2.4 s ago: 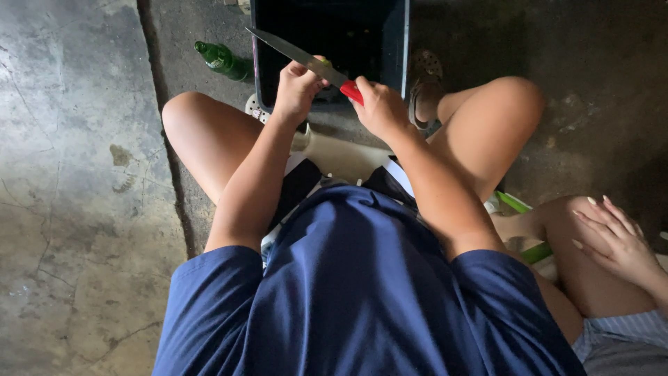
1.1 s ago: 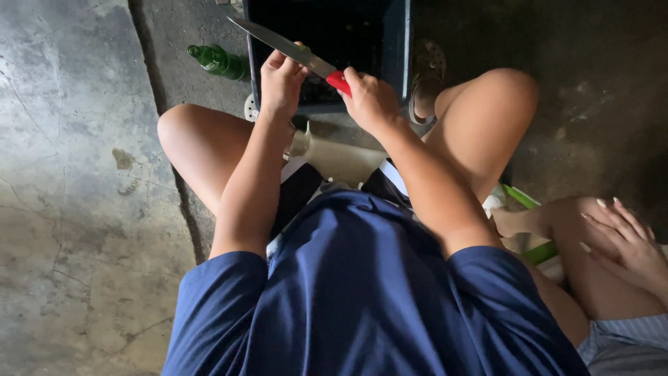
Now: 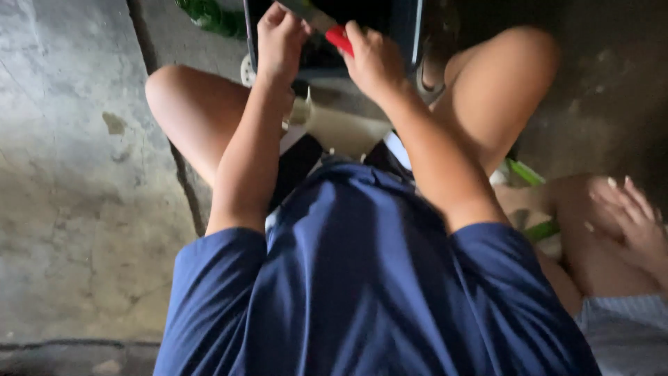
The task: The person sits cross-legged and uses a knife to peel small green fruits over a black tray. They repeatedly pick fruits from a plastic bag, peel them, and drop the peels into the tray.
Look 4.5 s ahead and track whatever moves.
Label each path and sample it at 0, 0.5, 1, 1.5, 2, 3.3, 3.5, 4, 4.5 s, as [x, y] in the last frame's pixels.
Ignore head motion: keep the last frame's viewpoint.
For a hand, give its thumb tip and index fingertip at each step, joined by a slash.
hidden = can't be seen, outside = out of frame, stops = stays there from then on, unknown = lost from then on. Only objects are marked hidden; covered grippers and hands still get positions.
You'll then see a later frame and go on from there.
red-handled knife: [305, 13] [296, 10] outside [293, 7] outside outside outside outside outside
small green fruit: [302, 3] [311, 13] [311, 22] [311, 12] [312, 20] [305, 30] [305, 26] [310, 31] [314, 36]
left hand: [304, 13]/[303, 31] [307, 16]/[306, 26] [308, 20]/[311, 18] [306, 16]/[308, 23] [309, 17]/[312, 16] [303, 27]/[301, 28] [305, 25]/[303, 26] [310, 29]/[309, 32] [310, 36]/[312, 36]
right hand: [343, 55]/[350, 30] [339, 55]/[349, 39] [355, 26]/[367, 20] [339, 56]/[349, 40] [363, 20]/[375, 11] [392, 7]/outside [389, 3]/outside outside outside

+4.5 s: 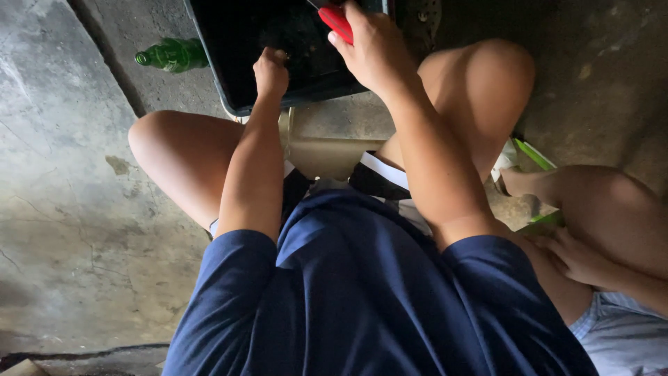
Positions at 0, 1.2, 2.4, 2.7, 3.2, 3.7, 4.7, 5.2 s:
red-handled knife: [322, 5] outside [340, 21] [343, 26] [316, 5] outside [305, 3] [303, 15]
left hand: [277, 57]/[280, 56] [279, 52]/[280, 55] [276, 55]/[277, 58] [278, 65]/[282, 70] [276, 54]/[280, 65] [280, 57]/[283, 57] unknown

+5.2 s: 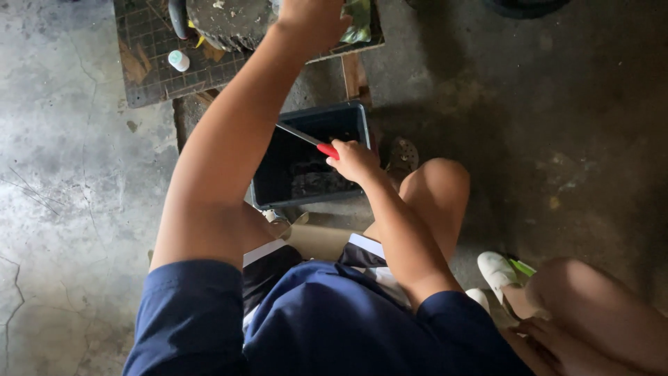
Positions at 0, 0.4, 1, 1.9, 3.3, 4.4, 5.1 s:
red-handled knife: [301, 136] [302, 135] [303, 134] [310, 133] [286, 159] [287, 155] [485, 125]
small green fruit: hidden hidden hidden [284, 59] [300, 190] [306, 183] [295, 180]
right hand: [329, 159]/[335, 151] [328, 159]/[335, 153] [329, 159]/[337, 152] [334, 161]/[342, 148] [305, 189]/[309, 186] [304, 188]/[306, 191] [429, 137]/[439, 124]

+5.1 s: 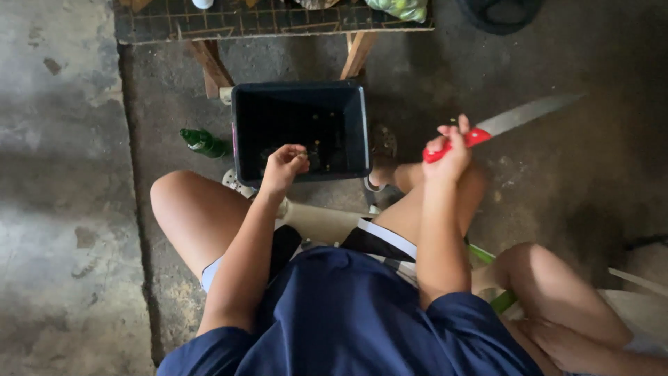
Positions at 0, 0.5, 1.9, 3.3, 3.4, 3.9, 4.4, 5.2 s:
red-handled knife: [503, 122] [448, 95] [288, 146] [283, 151] [283, 150] [285, 136] [317, 148] [335, 114]
small green fruit: [302, 157] [295, 147] [282, 136] [286, 143] [287, 144] [297, 144] [304, 145] [275, 127]
left hand: [305, 156]/[304, 150] [299, 150]/[299, 141] [284, 141]/[284, 137] [289, 144]/[285, 143] [291, 145]/[288, 145] [295, 146]/[288, 142] [307, 144]/[303, 140] [276, 128]/[275, 131]
right hand: [449, 128]/[457, 116] [400, 139]/[402, 138] [322, 172]/[330, 161] [317, 174]/[325, 163] [317, 173]/[324, 163] [315, 168]/[320, 152] [335, 175]/[344, 167] [353, 150]/[361, 143]

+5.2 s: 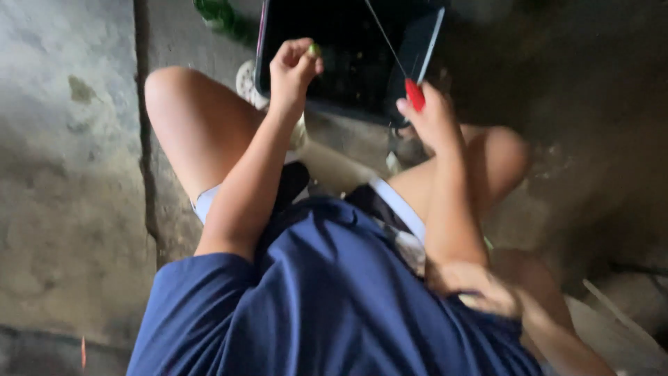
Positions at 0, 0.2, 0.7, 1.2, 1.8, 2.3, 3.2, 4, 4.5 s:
red-handled knife: [394, 52] [416, 67] [383, 39] [375, 34] [384, 51] [389, 50] [387, 48] [365, 21] [365, 19]
small green fruit: [312, 50] [321, 60] [307, 73] [306, 79] [307, 74] [311, 61] [318, 30] hidden hidden
left hand: [313, 53]/[311, 54] [321, 61]/[320, 53] [316, 73]/[313, 64] [308, 77]/[305, 75] [300, 69]/[299, 78] [323, 56]/[311, 60] [315, 34]/[315, 28] [321, 46]/[311, 44] [325, 61]/[318, 60]
right hand: [398, 108]/[410, 101] [417, 124]/[430, 121] [397, 100]/[411, 89] [388, 88]/[404, 80] [389, 89]/[407, 88] [392, 85]/[409, 82] [386, 78]/[404, 79] [383, 83]/[395, 72] [382, 81]/[393, 73]

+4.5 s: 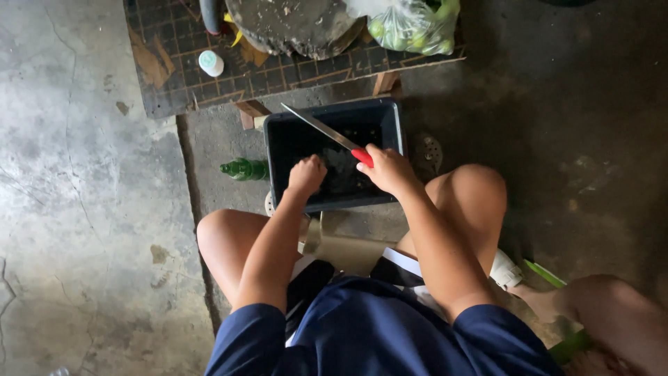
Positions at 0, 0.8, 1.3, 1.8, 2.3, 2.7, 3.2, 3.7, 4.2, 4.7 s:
red-handled knife: [330, 133] [330, 130] [336, 139] [332, 143] [337, 149] [337, 152] [340, 156] [344, 159] stops
left hand: [322, 166]/[317, 167] [332, 174]/[328, 170] [328, 136]/[329, 125] [437, 5]/[438, 3] outside/[406, 7] [400, 13]/outside [421, 15]/[415, 4] [409, 14]/[412, 6] [422, 7]/outside [415, 14]/outside
right hand: [359, 168]/[367, 158] [359, 166]/[367, 157] [363, 172]/[370, 159] [366, 174]/[376, 166] [366, 177]/[376, 169] [364, 179]/[374, 170] [364, 179]/[375, 172] stops

